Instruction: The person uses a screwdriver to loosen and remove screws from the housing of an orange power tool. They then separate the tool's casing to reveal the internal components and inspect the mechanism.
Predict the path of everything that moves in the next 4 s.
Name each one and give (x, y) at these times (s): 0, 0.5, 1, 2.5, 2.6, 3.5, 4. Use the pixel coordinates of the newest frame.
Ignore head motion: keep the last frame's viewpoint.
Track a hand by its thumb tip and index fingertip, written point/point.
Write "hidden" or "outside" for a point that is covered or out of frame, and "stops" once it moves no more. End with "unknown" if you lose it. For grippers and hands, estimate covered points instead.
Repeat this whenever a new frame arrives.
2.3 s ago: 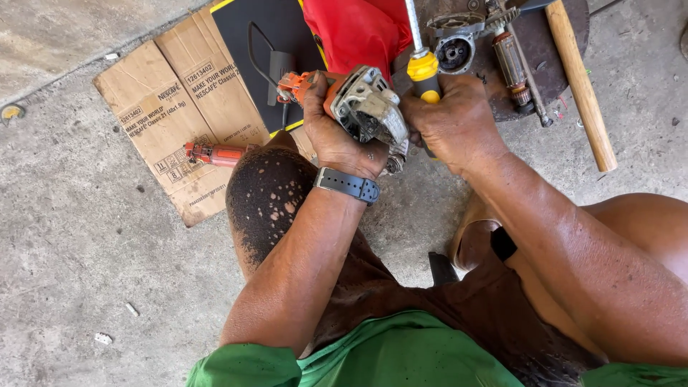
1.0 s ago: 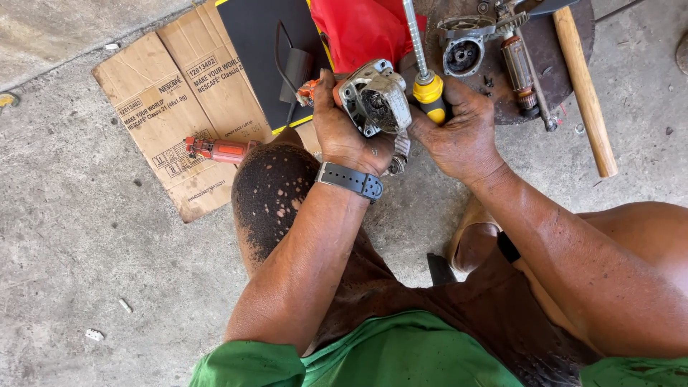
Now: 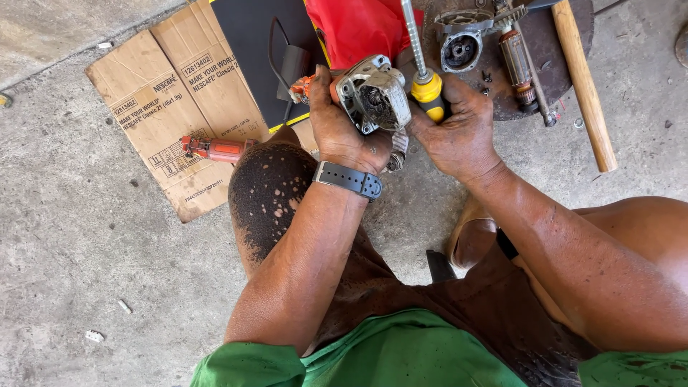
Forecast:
orange angle grinder body: (328, 89) (326, 89) (324, 80) (332, 71) (333, 71) (329, 78) (334, 91)
greasy metal gear housing: (380, 99) (371, 99) (367, 107) (376, 114) (377, 112) (411, 108) (487, 117)
yellow and black screwdriver: (426, 84) (465, 68) hidden outside outside outside outside
left hand: (319, 67)/(362, 61) (315, 67)/(363, 63) (312, 64)/(344, 68) (327, 58)/(352, 81) (327, 58)/(354, 79) (348, 56)/(382, 64) (312, 66)/(356, 68)
right hand: (397, 104)/(412, 94) (429, 83)/(433, 76) unknown

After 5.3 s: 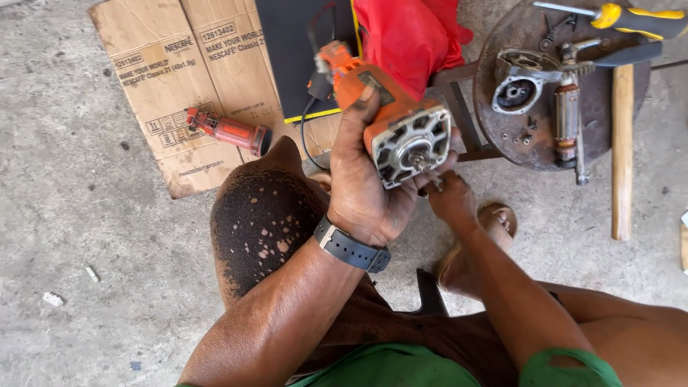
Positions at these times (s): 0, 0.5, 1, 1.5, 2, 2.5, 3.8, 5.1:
orange angle grinder body: (378, 108) (386, 104) (390, 98) (388, 99) (389, 102) (407, 125) (519, 204) (474, 194)
left hand: (370, 94)/(428, 104) (425, 111)/(422, 106) (426, 111)/(400, 80) (420, 110)/(399, 83) (420, 114)/(398, 81) (394, 98)/(437, 93) (471, 272)/(459, 253) (486, 184)/(503, 161)
right hand: (428, 178)/(443, 173) (489, 176)/(478, 190) (484, 172)/(483, 173) (478, 172)/(488, 168) (475, 169)/(485, 161) (480, 177)/(510, 139) (501, 249)/(562, 134) (454, 227)/(488, 128)

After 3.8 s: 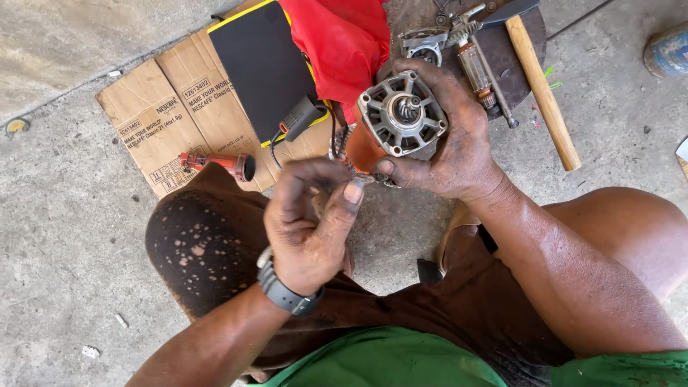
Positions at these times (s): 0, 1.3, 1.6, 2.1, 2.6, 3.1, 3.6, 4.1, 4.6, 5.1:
orange angle grinder body: (387, 127) (368, 136) (369, 142) (367, 144) (364, 145) (366, 147) (367, 145) (370, 142) (377, 135) (377, 137)
left hand: (356, 185)/(343, 172) (363, 120)/(368, 98) (366, 123)/(366, 104) (356, 113)/(368, 107) (344, 110)/(356, 102) (343, 127)/(354, 107) (332, 127)/(353, 94) (325, 114)/(348, 95) (381, 190)/(373, 96) (393, 174)/(382, 97)
right hand: (382, 165)/(402, 65) (357, 165)/(366, 83) (356, 169)/(368, 91) (358, 174)/(368, 94) (358, 184)/(367, 102) (359, 187)/(370, 103) (363, 183)/(375, 97) (366, 180)/(384, 93) (367, 169)/(396, 93) (383, 180)/(398, 90)

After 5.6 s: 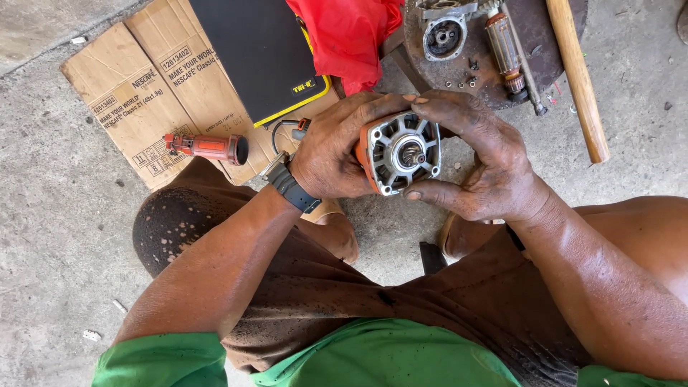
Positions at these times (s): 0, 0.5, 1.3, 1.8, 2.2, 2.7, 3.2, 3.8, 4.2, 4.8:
orange angle grinder body: (391, 154) (396, 149) (392, 138) stops
left hand: (407, 185)/(404, 104) (408, 182)/(405, 102) (402, 172)/(402, 93) stops
right hand: (408, 197)/(423, 108) (408, 192)/(427, 105) (442, 138)/(442, 116) (440, 134)/(443, 120) (442, 134)/(442, 114) (452, 117)/(453, 125) (429, 143)/(430, 117) (432, 140)/(429, 118) (433, 137)/(433, 118) (433, 134)/(433, 118)

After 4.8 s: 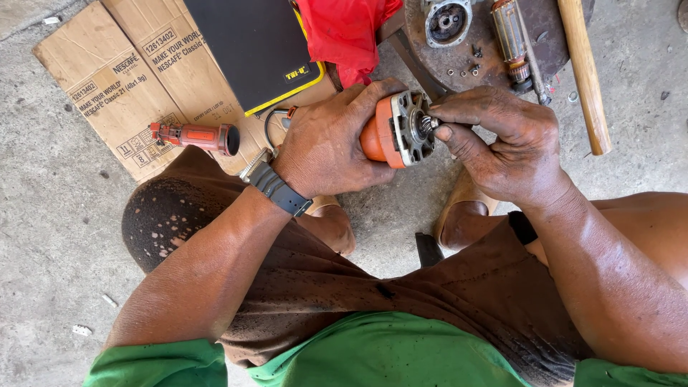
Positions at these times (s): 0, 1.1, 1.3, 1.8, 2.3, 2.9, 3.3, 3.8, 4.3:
left hand: (403, 164)/(396, 84) (412, 176)/(420, 107) (412, 175)/(420, 109) (415, 174)/(417, 105) (413, 163)/(399, 90) (414, 165)/(396, 79) (411, 166)/(396, 79) (411, 162)/(397, 78) (410, 158)/(396, 74)
right hand: (437, 127)/(437, 110) (451, 114)/(447, 93) (450, 114)/(448, 94) (450, 114)/(446, 94) (448, 113)/(445, 88) (448, 115)/(444, 92) (446, 119)/(443, 96) stops

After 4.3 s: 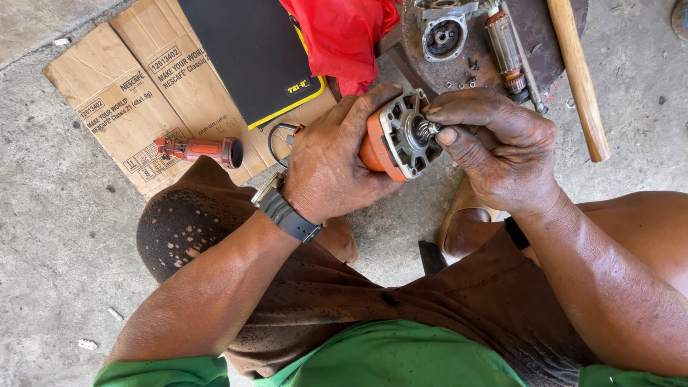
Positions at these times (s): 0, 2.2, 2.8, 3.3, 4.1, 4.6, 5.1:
orange angle grinder body: (389, 139) (246, 81) (202, 86) (233, 89) (230, 89) (265, 56) (304, 77)
silver gear housing with round opening: (444, 33) (444, 33) (444, 33) (444, 33) (469, 43) (561, 18) (565, 74)
left hand: (408, 170)/(393, 90) (203, 30)/(155, 10) (193, 38)/(140, 24) (191, 45)/(148, 35) (222, 41)/(161, 31) (326, 78)/(258, 23) (355, 99)/(296, 27)
right hand: (441, 135)/(439, 114) (436, 77)/(482, 49) (445, 73)/(500, 49) (419, 66)/(481, 45) (440, 51)/(511, 22) (513, 78)/outside (518, 129)/(597, 31)

